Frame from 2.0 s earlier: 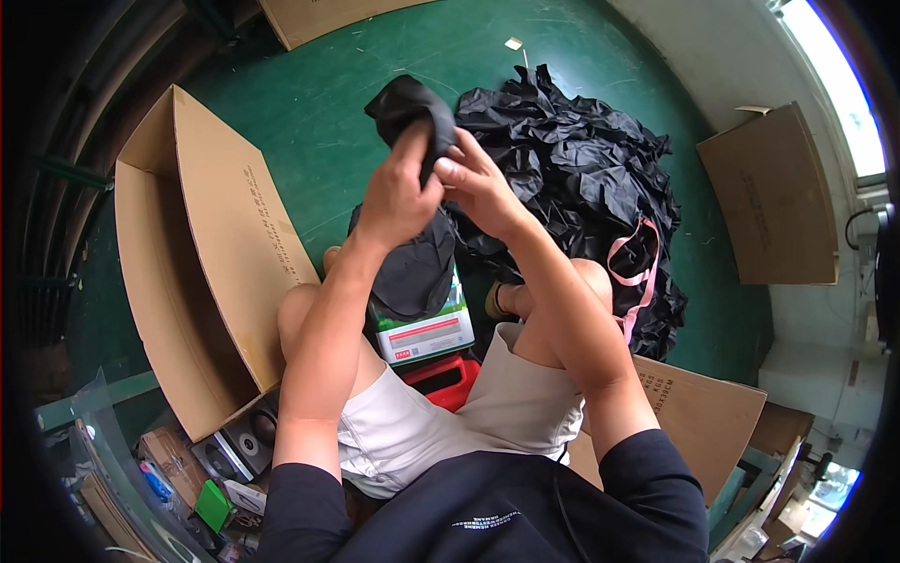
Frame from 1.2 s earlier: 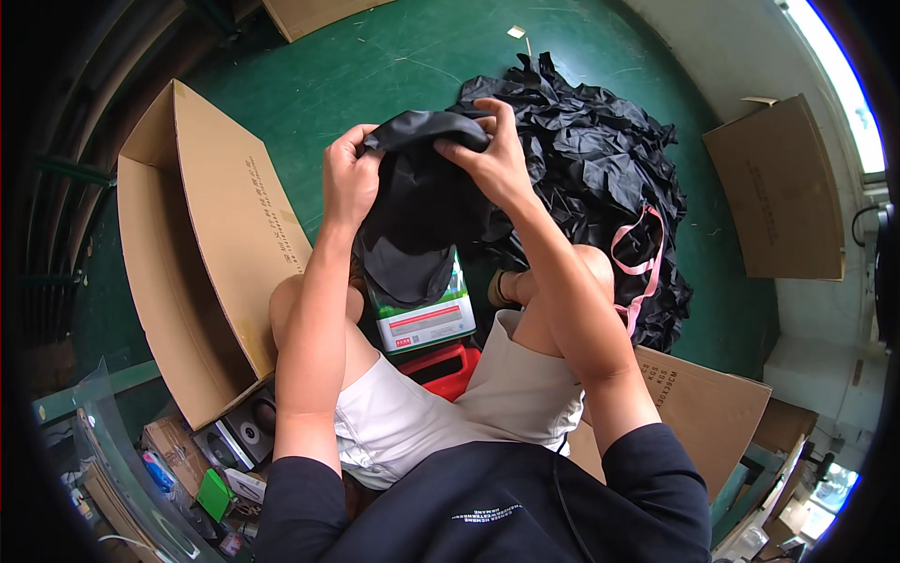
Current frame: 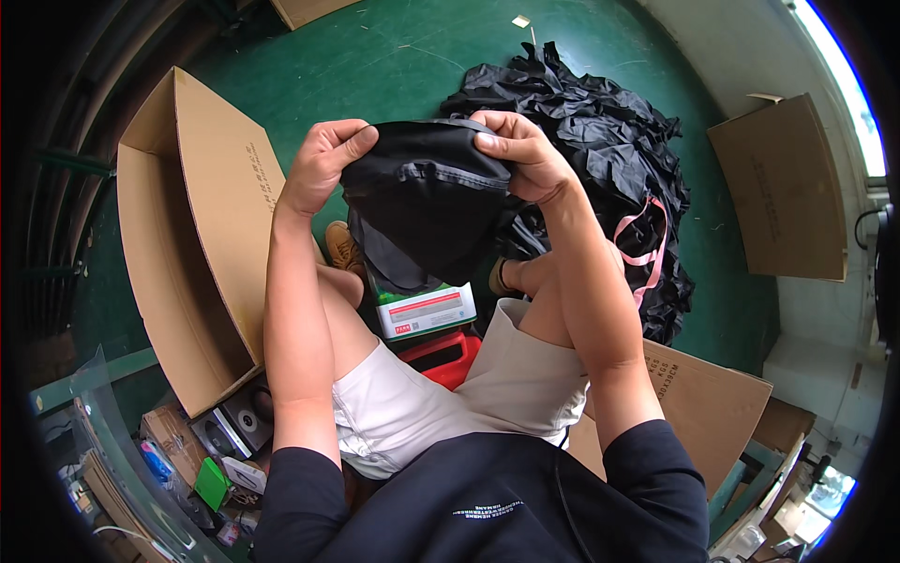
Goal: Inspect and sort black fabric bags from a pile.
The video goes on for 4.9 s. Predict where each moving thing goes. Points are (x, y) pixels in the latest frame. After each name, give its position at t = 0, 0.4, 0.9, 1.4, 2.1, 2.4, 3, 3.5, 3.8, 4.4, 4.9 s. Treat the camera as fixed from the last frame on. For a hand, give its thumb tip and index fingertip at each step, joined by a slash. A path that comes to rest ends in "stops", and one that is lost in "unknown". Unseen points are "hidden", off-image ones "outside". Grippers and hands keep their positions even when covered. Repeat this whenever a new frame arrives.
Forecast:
black fabric bag: (425, 194) (421, 162) (439, 142) (436, 139) (412, 140) (411, 149) (423, 143) (397, 91) (394, 152) (407, 213) (412, 204)
left hand: (374, 132)/(368, 154) (339, 110)/(362, 128) (298, 104)/(331, 97) (300, 103)/(331, 82) (334, 107)/(358, 95) (343, 112)/(366, 100) (372, 119)/(381, 121) (351, 82)/(347, 78) (352, 155)/(362, 163) (369, 228)/(374, 234) (351, 185)/(359, 181)
right hand: (477, 140)/(470, 143) (492, 137)/(485, 123) (532, 100)/(508, 94) (551, 80)/(521, 72) (495, 96)/(463, 94) (476, 104)/(459, 108) (469, 102)/(457, 107) (437, 61)/(430, 60) (425, 143)/(427, 147) (437, 240)/(441, 243) (438, 236)/(440, 241)

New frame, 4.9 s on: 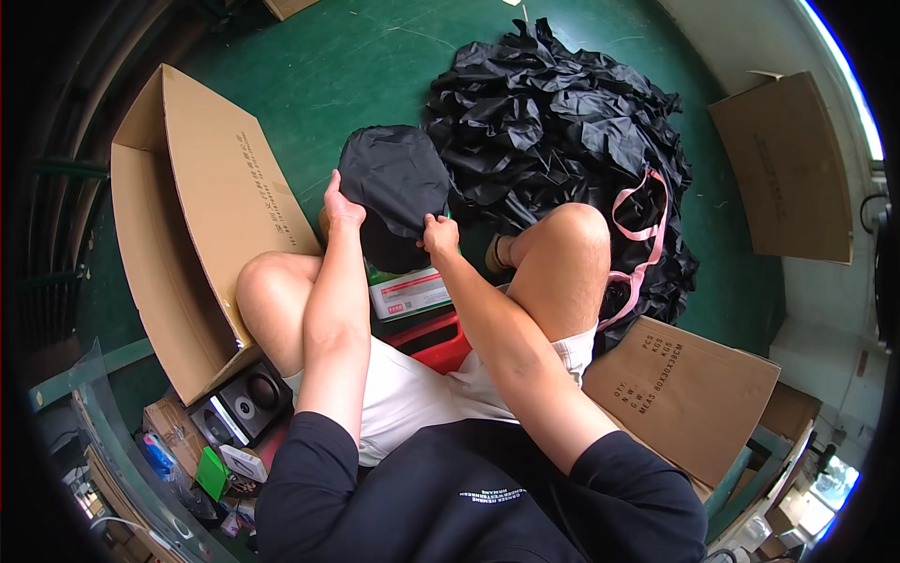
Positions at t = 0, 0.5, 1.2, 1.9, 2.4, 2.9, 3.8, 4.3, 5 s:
black fabric bag: (394, 179) (389, 186) (392, 208) stops
black fabric bag: hidden hidden hidden hidden hidden (538, 222) (402, 130) (370, 82) (402, 111)
left hand: (336, 166)/(345, 162) (332, 192)/(323, 192) (367, 232)/(348, 236) (414, 244)/(382, 220) (425, 246)/(389, 221) (390, 242)/(373, 218) (348, 77)/(412, 99) (352, 84)/(374, 65) (332, 94)/(337, 83)
right hand: (427, 214)/(430, 219) (418, 205)/(416, 214) (431, 246)/(433, 249) (459, 152)/(462, 153) (578, 217)/(589, 218) (559, 221)/(564, 223) (390, 161)/(412, 149) (375, 150)/(393, 144) (457, 57)/(450, 53)

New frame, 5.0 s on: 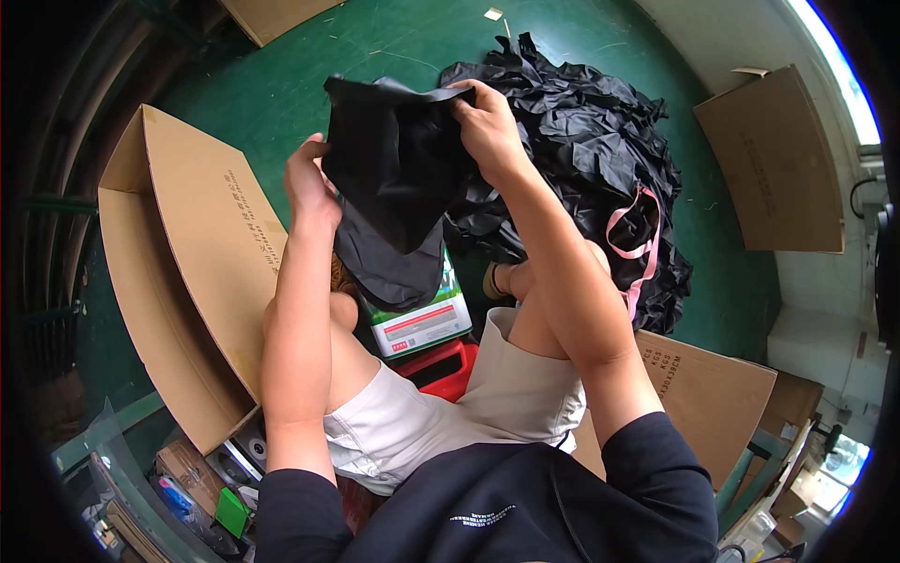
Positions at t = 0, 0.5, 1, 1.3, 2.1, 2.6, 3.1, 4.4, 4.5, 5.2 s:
black fabric bag: (398, 158) (433, 173) (421, 191) (426, 193) (416, 170) (394, 161) (473, 143) (384, 146) (387, 151) (362, 112)
left hand: (325, 143)/(328, 128) (397, 142)/(385, 111) (347, 133)/(381, 143) (316, 126)/(362, 137) (301, 175)/(316, 124) (282, 149)/(299, 94) (404, 190)/(414, 186) (317, 127)/(347, 115) (325, 128)/(354, 116) (307, 104)/(316, 104)
right hand: (450, 99)/(443, 95) (432, 111)/(420, 112) (447, 144)/(428, 142) (458, 130)/(448, 144) (502, 80)/(475, 73) (508, 117)/(477, 82) (546, 78)/(523, 62) (443, 99)/(434, 98) (423, 113)/(414, 115) (405, 73)/(402, 72)

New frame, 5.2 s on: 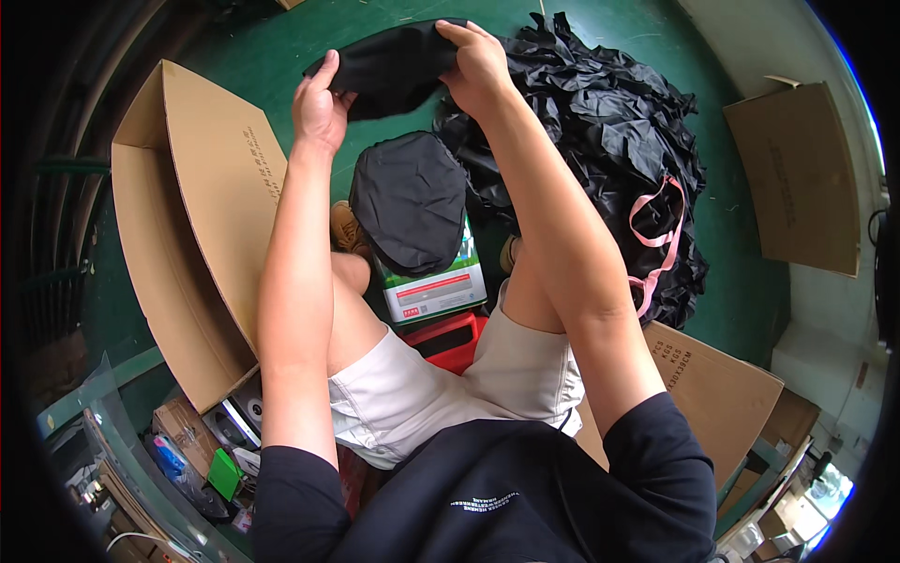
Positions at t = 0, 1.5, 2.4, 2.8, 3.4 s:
black fabric bag: (392, 68) (411, 191) stops
black fabric bag: hidden hidden (582, 236) (543, 255) (631, 222)
left hand: (336, 55)/(345, 57) (395, 247)/(374, 241) (424, 265)/(417, 230) (425, 267)/(415, 234) (450, 228)/(433, 200)
right hand: (441, 30)/(438, 30) (449, 245)/(455, 240) (603, 242)/(601, 242) (552, 268)/(556, 270) (659, 179)/(649, 179)

